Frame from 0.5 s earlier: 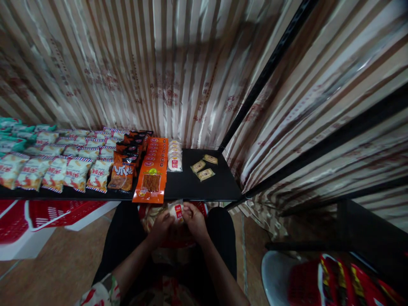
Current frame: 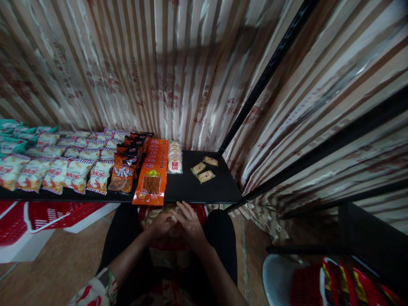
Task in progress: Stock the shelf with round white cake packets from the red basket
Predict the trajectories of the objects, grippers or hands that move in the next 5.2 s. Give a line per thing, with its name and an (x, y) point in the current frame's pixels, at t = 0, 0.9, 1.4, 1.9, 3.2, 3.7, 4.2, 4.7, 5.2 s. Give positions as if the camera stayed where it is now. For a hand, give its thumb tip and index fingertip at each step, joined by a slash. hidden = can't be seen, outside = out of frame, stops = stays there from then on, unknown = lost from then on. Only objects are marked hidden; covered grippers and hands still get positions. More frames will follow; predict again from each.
round white cake packet: (173, 218) (176, 223) (180, 213) (178, 208) (178, 184) (177, 178) (176, 175) stops
left hand: (175, 220)/(175, 226) (174, 214)/(175, 215) (176, 213)/(177, 207) (173, 206)/(175, 200) (171, 190)/(173, 182) (171, 185)/(171, 178) (171, 179)/(171, 173) stops
right hand: (179, 223)/(172, 211) (180, 223)/(182, 218) (184, 216)/(185, 214) (185, 208)/(183, 208) (185, 182)/(184, 183) (183, 175)/(183, 176) (183, 172)/(182, 173) (183, 171)/(182, 170) (183, 172)/(182, 169)

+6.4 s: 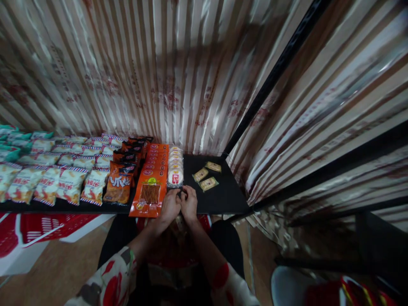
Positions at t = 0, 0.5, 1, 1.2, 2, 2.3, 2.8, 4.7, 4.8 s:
left hand: (176, 198)/(180, 191) (176, 223)/(182, 223) (163, 246)/(164, 249) (157, 240)/(158, 241) (154, 243)/(155, 239) (156, 242)/(160, 244) (163, 252)/(166, 240) (173, 248)/(169, 237) (173, 248)/(170, 239)
right hand: (184, 195)/(181, 189) (182, 222)/(176, 216) (168, 252)/(164, 253) (165, 248)/(160, 248) (158, 248)/(151, 242) (161, 252)/(155, 249) (167, 249)/(162, 250) (184, 253)/(180, 251) (186, 252)/(182, 249)

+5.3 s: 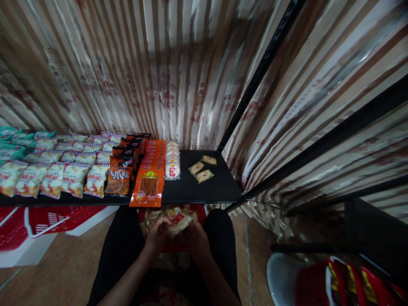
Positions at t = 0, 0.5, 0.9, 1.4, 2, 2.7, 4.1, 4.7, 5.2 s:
round white cake packet: (178, 224) (177, 226) (174, 234) (174, 220) (174, 208) (175, 189) (173, 179) stops
left hand: (170, 232)/(170, 227) (166, 228)/(170, 229) (169, 222)/(168, 228) (167, 211)/(170, 205) (169, 207)/(169, 202) (167, 189)/(167, 182) (168, 189)/(169, 180) stops
right hand: (192, 220)/(184, 219) (192, 213)/(178, 214) (178, 223)/(173, 223) (180, 215)/(177, 214) (180, 208)/(181, 203) (180, 191)/(180, 189) (179, 178)/(179, 177) stops

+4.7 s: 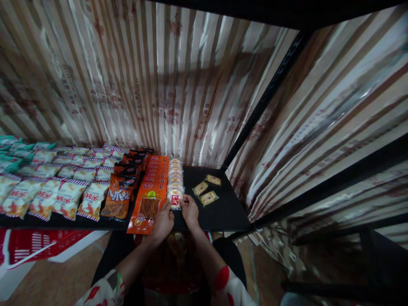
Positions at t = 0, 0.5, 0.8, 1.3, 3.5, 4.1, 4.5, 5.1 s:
left hand: (169, 213)/(171, 202) (170, 216)/(173, 204) (170, 218)/(173, 205) (170, 231)/(179, 226) (152, 261)/(156, 254) (157, 255)/(159, 253) (160, 260)/(162, 256) unknown
right hand: (182, 200)/(182, 198) (182, 201)/(182, 198) (181, 201)/(182, 198) (186, 209)/(186, 204) (165, 256)/(162, 253) (175, 250)/(171, 248) (179, 252)/(174, 252) (177, 252)/(173, 255)

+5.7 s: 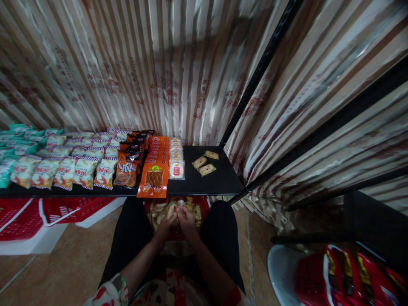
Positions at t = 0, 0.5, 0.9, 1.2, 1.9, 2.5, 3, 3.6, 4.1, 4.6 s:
round white cake packet: (175, 212) (176, 214) (172, 221) (174, 217) (178, 209) (181, 200) (180, 192) (178, 179) stops
right hand: (178, 209)/(175, 210) (180, 214)/(178, 208) (175, 226)/(170, 212) (175, 229)/(170, 218) (183, 212)/(181, 211) (188, 202)/(184, 204) (186, 193)/(185, 193) (185, 180)/(184, 180) stops

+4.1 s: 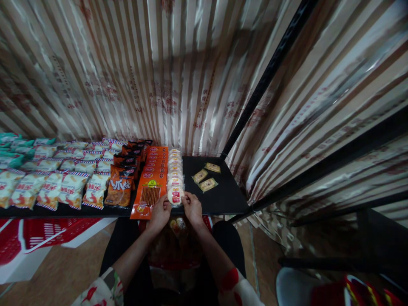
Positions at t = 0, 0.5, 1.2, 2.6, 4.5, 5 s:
left hand: (169, 204)/(172, 195) (169, 205)/(170, 195) (172, 211)/(174, 199) (173, 217)/(176, 204) (164, 236)/(166, 235) unknown
right hand: (184, 197)/(182, 195) (183, 197)/(182, 194) (182, 196)/(182, 194) (183, 197)/(183, 193) (163, 244)/(157, 239) (166, 246)/(160, 243)

